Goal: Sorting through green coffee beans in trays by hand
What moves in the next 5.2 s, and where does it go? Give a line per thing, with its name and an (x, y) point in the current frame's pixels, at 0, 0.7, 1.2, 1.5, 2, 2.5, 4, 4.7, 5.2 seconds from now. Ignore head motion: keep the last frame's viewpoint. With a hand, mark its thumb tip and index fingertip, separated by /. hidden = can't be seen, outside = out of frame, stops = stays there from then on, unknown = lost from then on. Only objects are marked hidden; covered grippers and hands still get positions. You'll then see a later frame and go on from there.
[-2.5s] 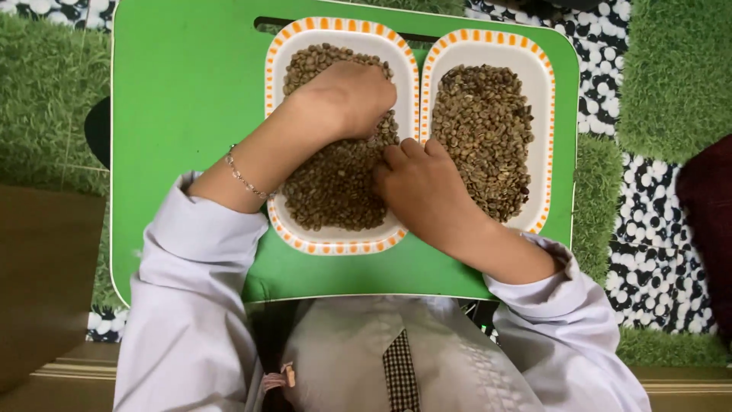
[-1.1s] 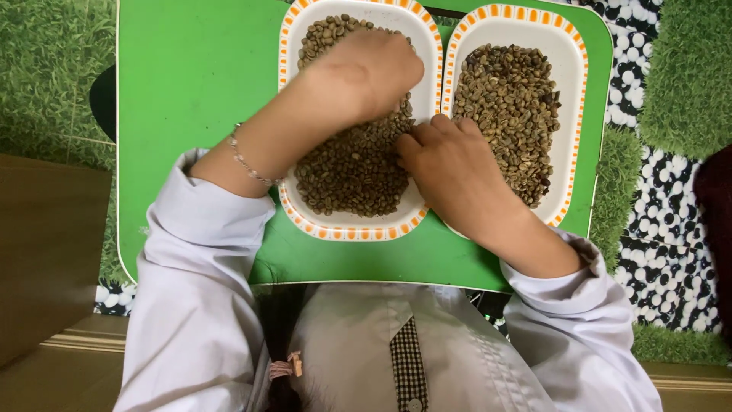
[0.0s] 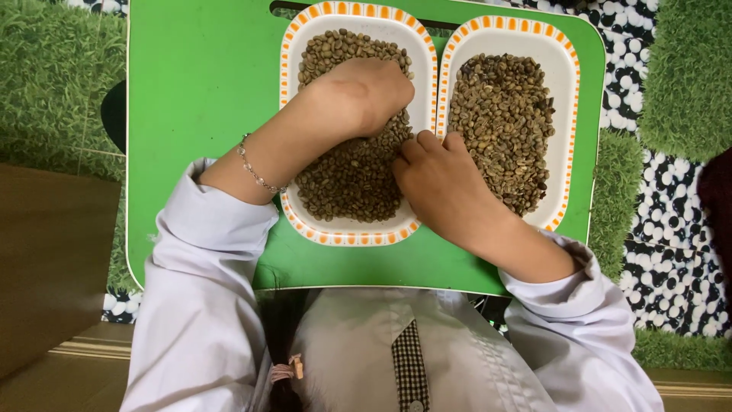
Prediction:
left hand: (370, 108)/(381, 106) (434, 134)/(428, 104) (392, 125)/(382, 121) (399, 140)/(389, 125) (403, 130)/(394, 124) (477, 118)/(474, 112) (463, 118)/(465, 131) (376, 122)/(386, 116) (443, 126)/(459, 113)
right hand: (414, 176)/(407, 176) (449, 183)/(437, 168) (410, 180)/(402, 174) (460, 170)/(450, 169) (425, 188)/(414, 185) (417, 170)/(410, 166) (450, 188)/(466, 178) (458, 178)/(442, 175) (397, 203)/(409, 185)

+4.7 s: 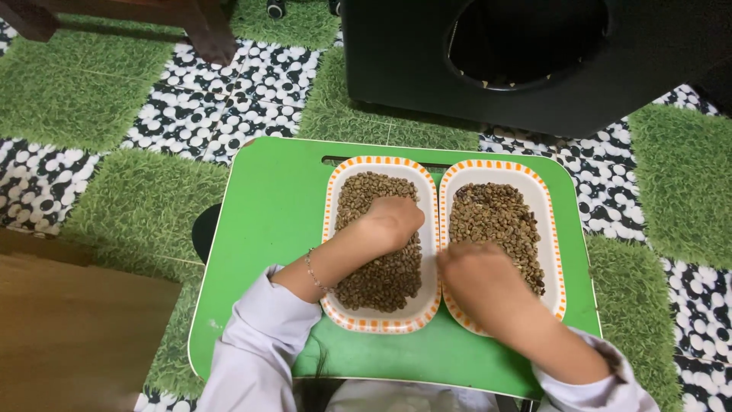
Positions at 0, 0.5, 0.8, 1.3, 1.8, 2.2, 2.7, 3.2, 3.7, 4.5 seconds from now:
left hand: (393, 233)/(401, 229) (441, 235)/(452, 225) (392, 226)/(399, 230) (394, 226)/(397, 227) (445, 239)/(442, 229) (392, 232)/(393, 224) (405, 221)/(397, 223) (418, 227)/(419, 226) (385, 225)/(383, 226) (390, 235)/(386, 227)
right hand: (459, 276)/(446, 273) (412, 299)/(421, 283) (417, 285)/(414, 284) (458, 274)/(454, 271) (428, 282)/(434, 258) (411, 283)/(411, 284) (458, 262)/(451, 256) (412, 285)/(408, 284) (448, 266)/(449, 264) (450, 265)/(459, 265)

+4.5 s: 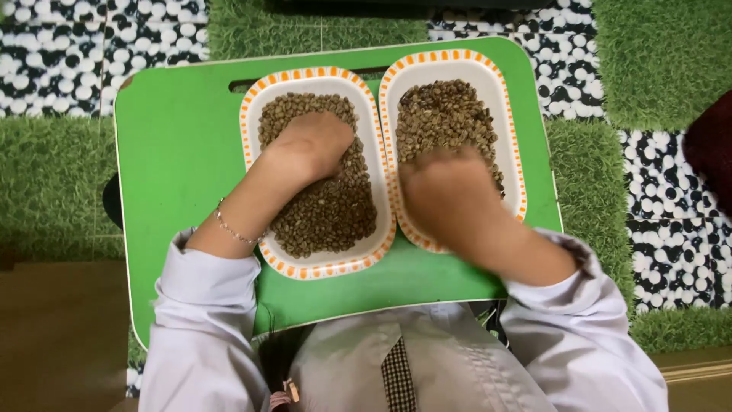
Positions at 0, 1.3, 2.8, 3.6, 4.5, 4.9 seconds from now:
left hand: (336, 162)/(329, 154) (336, 164)/(320, 138) (336, 143)/(332, 151) (407, 135)/(416, 134) (347, 142)/(347, 147) (381, 146)/(394, 144)
right hand: (404, 184)/(415, 183) (402, 185)/(405, 188) (363, 214)/(363, 217) (439, 172)/(439, 167) (385, 192)/(385, 188) (428, 181)/(455, 168)

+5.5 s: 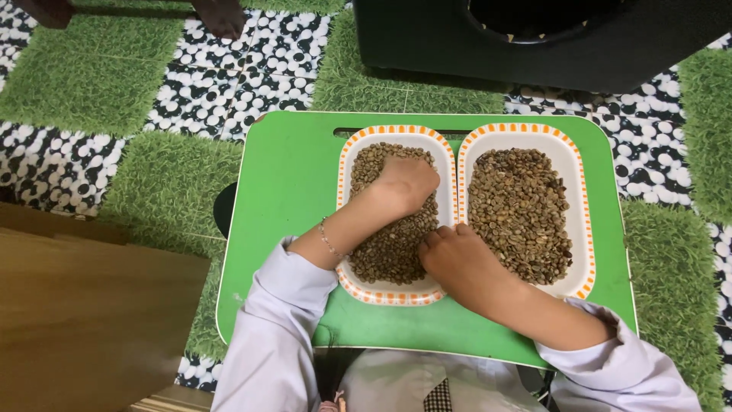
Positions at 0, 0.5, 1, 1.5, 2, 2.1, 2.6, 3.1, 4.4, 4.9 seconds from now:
left hand: (418, 192)/(419, 190) (419, 191)/(416, 196) (475, 202)/(482, 195) (408, 193)/(410, 191) (414, 195)/(415, 198) (421, 199)/(424, 202) (466, 200)/(477, 192) (411, 208)/(412, 193) (415, 204)/(416, 197) (461, 207)/(484, 189)
right hand: (439, 262)/(432, 255) (492, 235)/(486, 238) (427, 261)/(425, 257) (449, 248)/(442, 245) (496, 242)/(491, 248) (497, 242)/(492, 247) (428, 272)/(427, 275) (428, 268)/(427, 268) (431, 261)/(425, 257) (484, 227)/(484, 227)

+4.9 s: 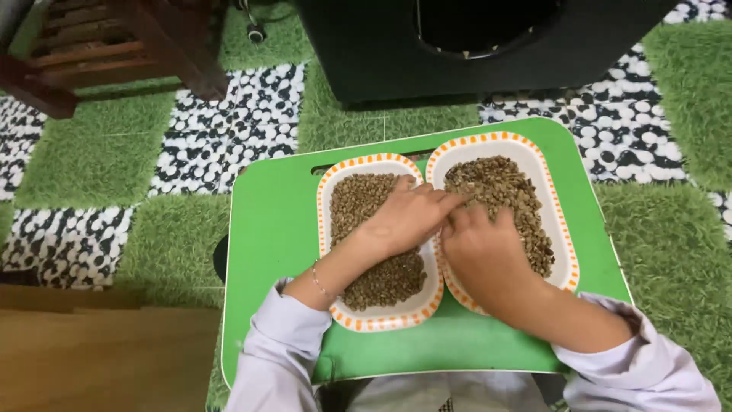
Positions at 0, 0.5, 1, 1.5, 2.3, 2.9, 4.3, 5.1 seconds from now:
left hand: (434, 222)/(452, 202) (386, 210)/(389, 211) (385, 214)/(384, 218) (446, 216)/(458, 189) (388, 211)/(388, 213) (403, 218)/(409, 196) (398, 218)/(400, 220) (458, 229)/(467, 211)
right hand: (456, 238)/(457, 238) (416, 268)/(413, 265) (451, 245)/(448, 247) (467, 236)/(466, 235) (421, 274)/(411, 273) (423, 279)/(416, 277) (410, 287)/(411, 279) (455, 258)/(454, 252)

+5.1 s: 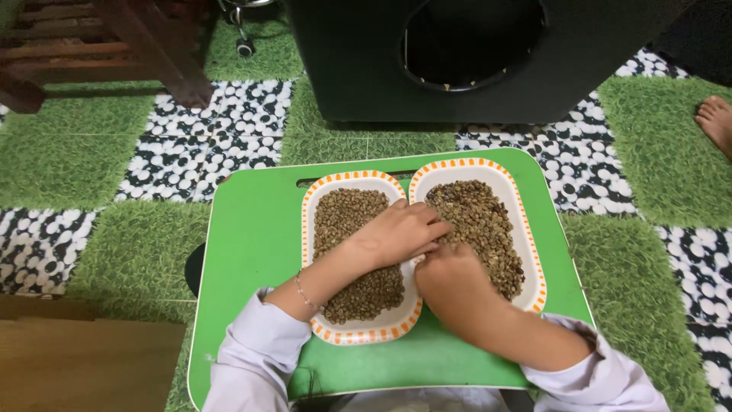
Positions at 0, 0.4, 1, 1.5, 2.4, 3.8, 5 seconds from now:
left hand: (437, 248)/(446, 231) (379, 252)/(373, 240) (368, 227)/(370, 233) (421, 239)/(426, 238) (358, 230)/(382, 238) (431, 239)/(449, 239) (409, 243)/(417, 244)
right hand: (433, 277)/(432, 271) (403, 290)/(403, 292) (416, 285)/(407, 285) (425, 279)/(417, 276) (401, 302)/(400, 306) (440, 272)/(432, 268) (434, 264)/(430, 259)

